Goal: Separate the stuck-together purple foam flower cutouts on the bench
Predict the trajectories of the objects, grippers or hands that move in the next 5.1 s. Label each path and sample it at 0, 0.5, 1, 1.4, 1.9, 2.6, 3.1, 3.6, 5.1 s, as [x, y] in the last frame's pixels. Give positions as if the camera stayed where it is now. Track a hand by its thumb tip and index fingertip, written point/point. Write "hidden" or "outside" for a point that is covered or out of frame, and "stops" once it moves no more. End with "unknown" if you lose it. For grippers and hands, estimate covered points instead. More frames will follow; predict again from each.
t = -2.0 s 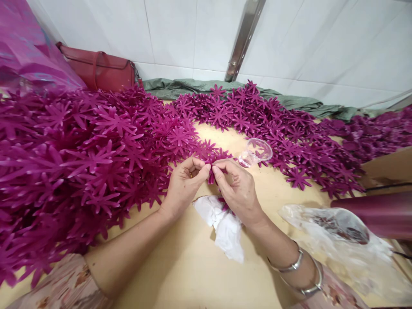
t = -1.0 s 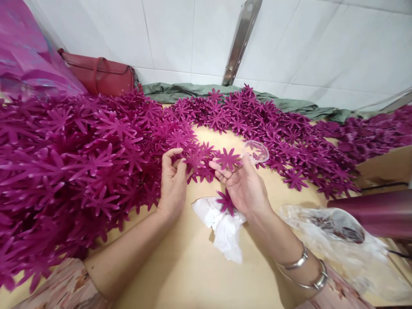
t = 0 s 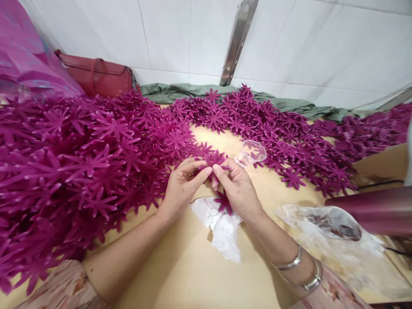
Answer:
bunch of purple foam flower cutouts: [214, 162] [212, 166] [213, 166] [210, 166] [205, 164] [211, 165] [213, 165] [213, 166] [210, 165]
left hand: [210, 169]/[210, 167] [207, 166]/[203, 172] [205, 168]/[204, 169] [202, 165]/[201, 166] [199, 161]/[200, 168] [198, 161]/[203, 158] [199, 161]/[204, 159] [209, 168]/[211, 165] [183, 158]/[176, 147]
right hand: [214, 164]/[217, 175] [231, 158]/[228, 162] [237, 150]/[244, 169] [241, 146]/[241, 154] [215, 167]/[210, 158] [219, 162]/[221, 160] [218, 161]/[220, 167] [215, 161]/[222, 176] [216, 166]/[220, 169]

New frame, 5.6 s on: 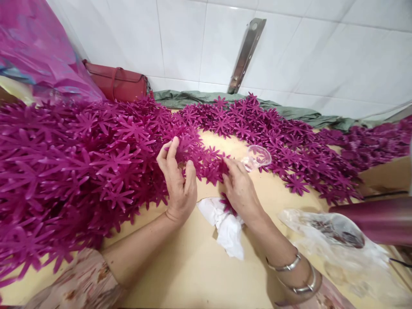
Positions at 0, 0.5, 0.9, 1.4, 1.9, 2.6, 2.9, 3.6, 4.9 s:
bunch of purple foam flower cutouts: [219, 168] [221, 172] [210, 161] [215, 165] [217, 166] [215, 167] [211, 163] [206, 162] [207, 162]
single purple foam flower cutout: hidden hidden hidden hidden hidden hidden [231, 161] [225, 169] [220, 188]
left hand: [189, 161]/[182, 139] [222, 179]/[224, 162] [211, 170]/[206, 153] [220, 172]/[212, 155] [217, 169]/[215, 165] [214, 166]/[212, 171] [205, 161]/[202, 167] [199, 158]/[196, 166] [197, 158]/[194, 161]
right hand: [226, 173]/[218, 158] [231, 164]/[226, 154] [220, 171]/[216, 162] [224, 170]/[222, 169] [223, 170]/[223, 172] [224, 168]/[224, 170] [233, 163]/[234, 166] [226, 165]/[227, 159] [241, 156]/[234, 160]

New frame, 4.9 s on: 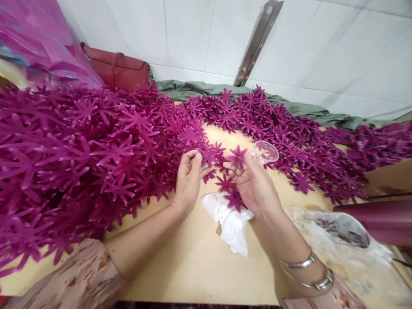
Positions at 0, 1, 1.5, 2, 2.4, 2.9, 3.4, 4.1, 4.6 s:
bunch of purple foam flower cutouts: [212, 156] [222, 163] [218, 156] [217, 157] [218, 159] [222, 162] [221, 161] [221, 162] [215, 159]
left hand: [202, 152]/[199, 155] [223, 165]/[219, 164] [213, 158]/[207, 161] [210, 155]/[204, 159] [218, 160]/[212, 163] [224, 164]/[219, 164] [222, 164]/[217, 165] [220, 165]/[217, 169] [205, 156]/[199, 162]
right hand: [250, 151]/[241, 156] [230, 164]/[226, 165] [245, 155]/[244, 158] [240, 158]/[237, 157] [227, 166]/[225, 158] [229, 166]/[227, 168] [227, 166]/[225, 166] [228, 166]/[227, 169] [236, 159]/[238, 164]

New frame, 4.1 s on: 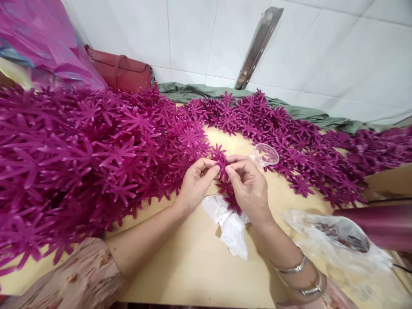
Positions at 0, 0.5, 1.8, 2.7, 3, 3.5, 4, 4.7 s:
left hand: [221, 167]/[217, 171] [206, 158]/[199, 163] [224, 166]/[225, 167] [221, 167]/[222, 155] [225, 168]/[219, 155] [227, 169]/[223, 164] [227, 168]/[227, 169] [220, 161]/[215, 168]
right hand: [228, 168]/[228, 171] [236, 162]/[238, 166] [228, 164]/[237, 175] [227, 168]/[230, 159] [230, 167]/[229, 167] [232, 166]/[228, 166] [233, 166]/[230, 167] [245, 159]/[245, 164]

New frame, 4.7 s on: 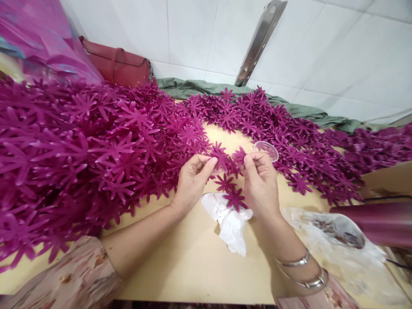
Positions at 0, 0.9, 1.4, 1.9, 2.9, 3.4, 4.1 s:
bunch of purple foam flower cutouts: [221, 160] [222, 159] [224, 162] [225, 165] [229, 166] [227, 164] [221, 162]
left hand: [220, 159]/[215, 165] [221, 160]/[217, 163] [225, 166]/[223, 166] [225, 164]/[221, 169] [207, 151]/[198, 158] [208, 158]/[197, 147] [212, 158]/[211, 161]
right hand: [245, 156]/[244, 161] [229, 163]/[231, 156] [230, 164]/[228, 166] [228, 164]/[226, 168] [251, 149]/[237, 157] [232, 159]/[235, 162] [244, 156]/[232, 160]

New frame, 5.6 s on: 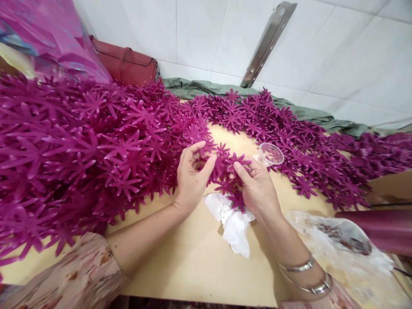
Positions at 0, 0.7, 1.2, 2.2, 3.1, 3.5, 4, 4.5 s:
left hand: [215, 157]/[206, 144] [231, 172]/[232, 153] [227, 169]/[227, 148] [231, 171]/[230, 161] [229, 165]/[227, 165] [232, 168]/[227, 170] [236, 170]/[232, 175] [227, 161]/[227, 165]
right hand: [235, 161]/[237, 162] [237, 162]/[242, 181] [229, 166]/[232, 178] [241, 164]/[244, 154] [232, 165]/[236, 160] [233, 164]/[234, 165] [244, 159]/[244, 176] [236, 164]/[224, 152]

